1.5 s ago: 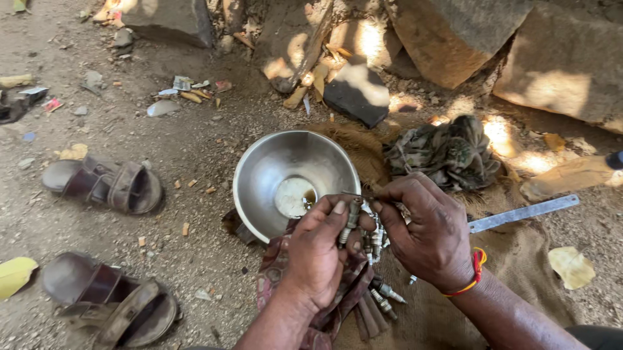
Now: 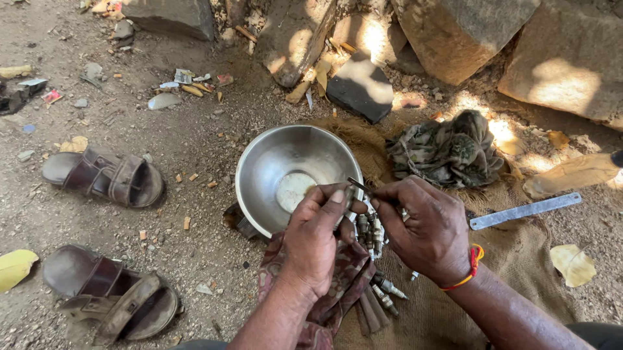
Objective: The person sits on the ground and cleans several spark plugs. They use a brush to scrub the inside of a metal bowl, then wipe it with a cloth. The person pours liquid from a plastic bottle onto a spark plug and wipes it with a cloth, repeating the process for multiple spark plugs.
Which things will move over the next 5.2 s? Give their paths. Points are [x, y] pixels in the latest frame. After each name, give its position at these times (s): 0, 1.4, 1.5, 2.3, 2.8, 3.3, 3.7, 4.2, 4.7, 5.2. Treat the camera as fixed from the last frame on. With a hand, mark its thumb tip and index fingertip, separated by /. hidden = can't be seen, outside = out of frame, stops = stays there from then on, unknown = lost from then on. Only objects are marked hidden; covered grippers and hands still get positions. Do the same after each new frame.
spark plug: [344, 206] [356, 209] [356, 210] [286, 181] [310, 194] [351, 201] [362, 206] [360, 209] [364, 212] [364, 215]
short flat metal blade: [363, 188] [363, 190] [361, 191] hidden hidden [409, 166] [415, 176] [416, 175] [410, 183] [397, 183]
maroon patterned cloth: [316, 290] [316, 290] [316, 290] [308, 292] [310, 307] stops
left hand: [341, 194]/[350, 192] [353, 204]/[362, 208] [353, 205]/[360, 211] [277, 168]/[287, 168] [306, 181]/[316, 179] [355, 206]/[358, 193] [366, 212]/[370, 200] [370, 214]/[372, 200] [375, 215]/[371, 194] [368, 215]/[359, 216]
right hand: [380, 201]/[382, 195] [377, 203]/[378, 197] [375, 206]/[375, 198] [325, 320]/[318, 305] [367, 235]/[374, 230] [406, 180]/[412, 170] [399, 182]/[403, 176] [389, 191]/[402, 180] [390, 192]/[396, 188] [382, 199]/[392, 196]

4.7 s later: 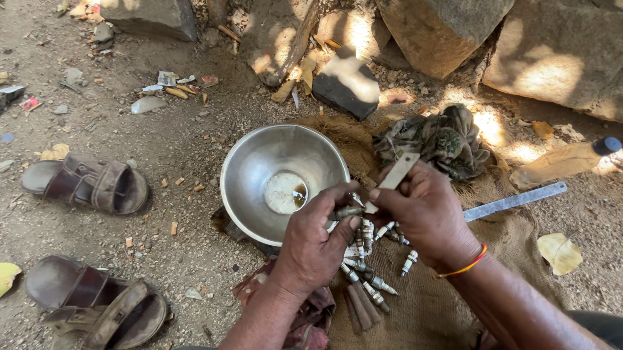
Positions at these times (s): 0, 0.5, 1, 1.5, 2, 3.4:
short flat metal blade: [392, 181] [380, 181] [380, 180] [378, 177] [382, 185] [374, 191]
left hand: [357, 214]/[353, 193] [351, 214]/[342, 216] [349, 213]/[342, 217] [345, 209]/[342, 207] [346, 210]/[342, 212] [339, 220]/[344, 218]
right hand: [372, 190]/[379, 186] [365, 197]/[375, 194] [366, 196]/[377, 190] [361, 192]/[370, 186] [364, 192]/[366, 196] [356, 206]/[365, 195]

